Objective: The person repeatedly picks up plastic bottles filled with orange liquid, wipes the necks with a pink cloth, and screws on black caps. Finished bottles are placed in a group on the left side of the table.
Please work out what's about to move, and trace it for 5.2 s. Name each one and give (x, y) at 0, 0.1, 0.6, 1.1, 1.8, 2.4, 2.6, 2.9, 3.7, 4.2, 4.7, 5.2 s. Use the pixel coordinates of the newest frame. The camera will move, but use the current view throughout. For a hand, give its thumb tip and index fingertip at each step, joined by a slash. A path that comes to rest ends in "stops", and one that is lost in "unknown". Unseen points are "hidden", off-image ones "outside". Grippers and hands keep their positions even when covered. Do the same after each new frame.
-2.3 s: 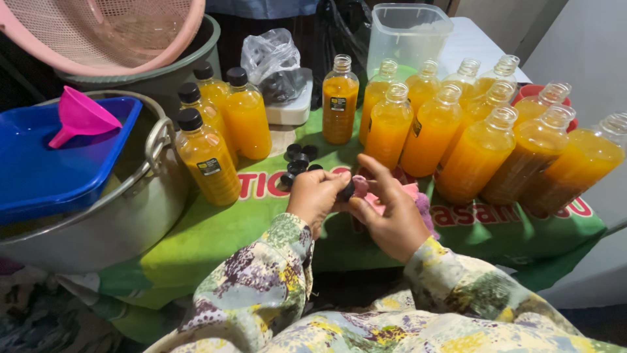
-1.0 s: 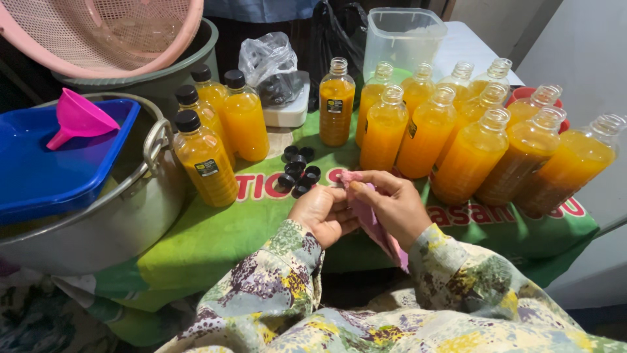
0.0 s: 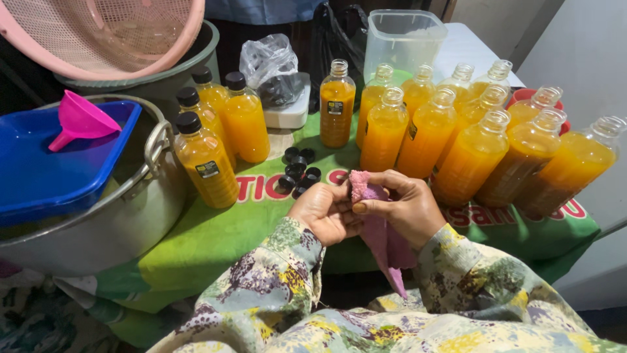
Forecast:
pink cloth: (380, 230) (380, 230) (378, 230) (383, 223) (397, 179) (397, 191) stops
plastic bottle of orange juice: (384, 135) (384, 135) (384, 135) (384, 135) (384, 135) (384, 135) (380, 116) (384, 104) (353, 159) (339, 173) stops
black bottle cap: (351, 191) (348, 191) (357, 192) (365, 194) (364, 169) (384, 136) (406, 122) (415, 131) (379, 128) (349, 133) stops
left hand: (349, 187)/(358, 187) (349, 185)/(359, 188) (351, 175)/(361, 178) (358, 180)/(365, 181) (349, 161)/(364, 168) (369, 136)/(381, 141) (389, 125)/(358, 107) (401, 126)/(359, 98) (375, 171)/(336, 150) (367, 179)/(344, 136) (369, 181)/(346, 137) (369, 178)/(350, 140)
right hand: (359, 207)/(358, 181) (361, 208)/(357, 182) (359, 185)/(359, 186) (371, 176)/(367, 173) (390, 203)/(386, 196) (385, 142)/(390, 120) (407, 126)/(413, 113) (417, 133)/(421, 122) (387, 133)/(383, 117) (354, 142)/(342, 121) (354, 140)/(345, 121) (346, 146)/(350, 130)

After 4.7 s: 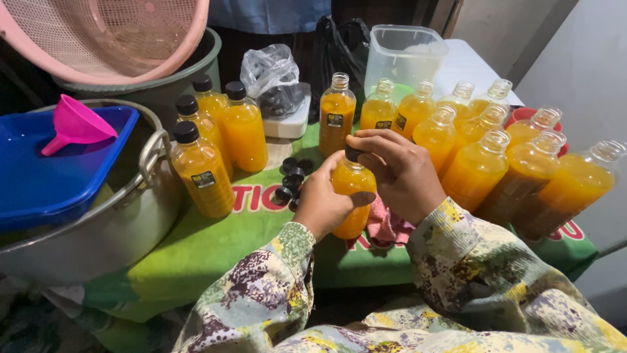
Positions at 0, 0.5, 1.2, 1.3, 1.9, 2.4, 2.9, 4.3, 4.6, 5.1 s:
plastic bottle of orange juice: (353, 194) (351, 197) (352, 197) (352, 197) (352, 197) (343, 202) (300, 206) (260, 175) (253, 166) (244, 156)
black bottle cap: (356, 152) (357, 154) (356, 155) (358, 154) (358, 154) (349, 162) (296, 166) (251, 130) (241, 124) (233, 116)
left hand: (373, 196)/(350, 152) (372, 194)/(354, 155) (371, 197)/(351, 153) (372, 197)/(350, 151) (370, 197)/(351, 153) (325, 209)/(316, 164) (311, 232)/(296, 186) (262, 222)/(246, 206) (260, 222)/(240, 198) (263, 219)/(247, 200)
right hand: (359, 157)/(351, 138) (351, 163)/(356, 146) (359, 161)/(358, 130) (358, 160)/(360, 134) (363, 168)/(368, 144) (335, 219)/(360, 168) (316, 215)/(308, 181) (270, 205)/(282, 171) (255, 192)/(270, 159) (241, 182)/(266, 158)

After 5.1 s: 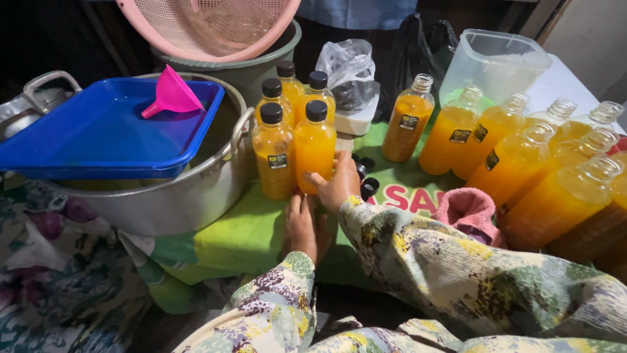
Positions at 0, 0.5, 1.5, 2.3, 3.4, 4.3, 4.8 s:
pink cloth: (468, 216) (468, 216) (430, 222) (439, 221) (406, 182) (406, 185) (444, 147)
plastic bottle of orange juice: (508, 167) (508, 167) (508, 167) (511, 173) (472, 220) (515, 223) (515, 223)
left hand: (323, 215)/(311, 193) (326, 212)/(319, 198) (433, 204)/(419, 204) (424, 221)/(401, 182) (390, 203)/(393, 197) (370, 187)/(363, 179) (348, 206)/(347, 197)
right hand: (308, 175)/(334, 155) (324, 191)/(345, 167) (444, 194)/(452, 197) (516, 142)/(559, 131) (472, 188)/(462, 168) (422, 188)/(414, 183) (480, 141)/(477, 137)

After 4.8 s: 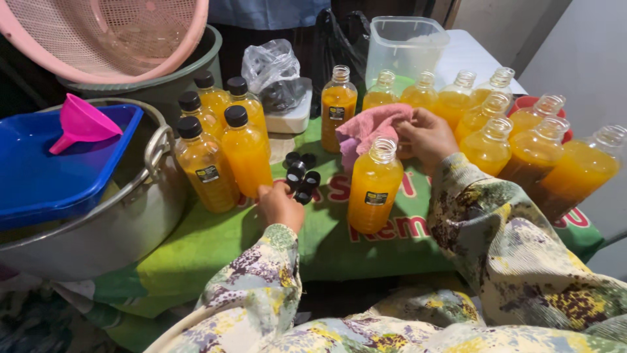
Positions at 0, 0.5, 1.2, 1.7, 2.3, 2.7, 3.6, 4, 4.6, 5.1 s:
pink cloth: (370, 129) (416, 123) (339, 219) (351, 242) (363, 240) (354, 228) (352, 229) (352, 236) (427, 198) (413, 203)
black bottle cap: hidden hidden hidden hidden (333, 203) (329, 201) (329, 202) (337, 190) (343, 186) (351, 146)
left hand: (292, 201)/(290, 192) (317, 191)/(315, 190) (319, 201)/(328, 204) (329, 208)/(338, 207) (332, 192)/(342, 182) (337, 182)/(350, 175) (340, 182)/(349, 186) (333, 183)/(343, 174) (335, 180)/(342, 169) (359, 158)/(348, 119)
right hand: (396, 119)/(393, 116) (437, 113)/(443, 107) (348, 196)/(349, 183) (352, 223)/(339, 197) (351, 203)/(343, 195) (353, 199)/(354, 171) (349, 211)/(354, 187) (361, 195)/(358, 180) (425, 168)/(426, 164) (423, 142)/(419, 130)

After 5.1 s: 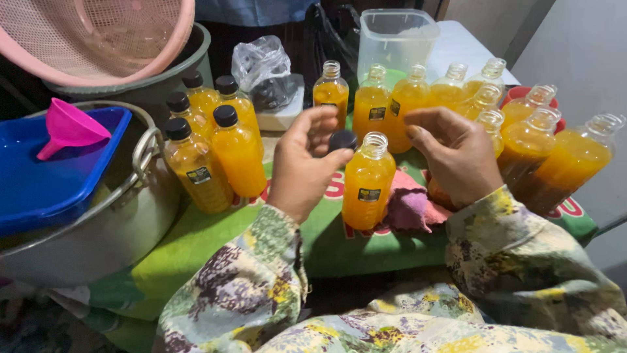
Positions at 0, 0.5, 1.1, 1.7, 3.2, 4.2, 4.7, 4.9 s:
pink cloth: (411, 204) (411, 204) (411, 204) (411, 204) (411, 204) (411, 204) (403, 110) (336, 122)
black bottle cap: (342, 142) (376, 135) (375, 137) (374, 133) (373, 140) (376, 142) (373, 140) (369, 147)
left hand: (350, 154)/(339, 115) (382, 146)/(376, 117) (376, 148)/(374, 132) (381, 168)/(374, 140) (383, 172)/(373, 146) (386, 171)/(374, 138) (383, 173)/(373, 141) (383, 173)/(375, 149)
right hand: (415, 136)/(411, 124) (393, 149)/(381, 123) (400, 163)/(381, 127) (367, 141)/(379, 123) (370, 150)/(374, 131) (413, 131)/(407, 117) (418, 125)/(423, 111) (374, 142)/(369, 130)

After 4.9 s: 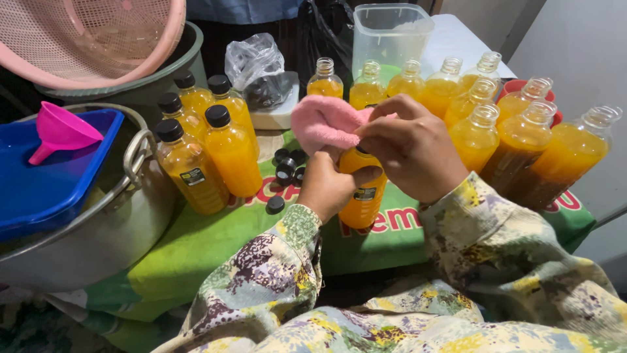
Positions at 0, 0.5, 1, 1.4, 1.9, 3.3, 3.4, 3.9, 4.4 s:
pink cloth: (328, 124) (397, 186) (357, 183) stops
plastic bottle of orange juice: (362, 184) (360, 183) (362, 184) (361, 187) (360, 187) (235, 186) (234, 184) (232, 179) (231, 176)
black bottle cap: (363, 147) (366, 139) (369, 138) (368, 142) (367, 141) (223, 144) (223, 142) (220, 138) (221, 135)
left hand: (378, 173)/(369, 148) (378, 170)/(367, 140) (378, 172)/(366, 144) (377, 173)/(366, 149) (378, 177)/(359, 146) (245, 211)/(222, 193) (244, 207)/(222, 190) (242, 202)/(219, 185) (248, 210)/(220, 195)
right hand: (368, 143)/(363, 130) (393, 149)/(392, 144) (362, 146)/(364, 124) (350, 156)/(368, 121) (364, 149)/(365, 129) (251, 206)/(249, 174) (250, 203)/(248, 172) (256, 201)/(253, 169) (256, 172)/(255, 159)

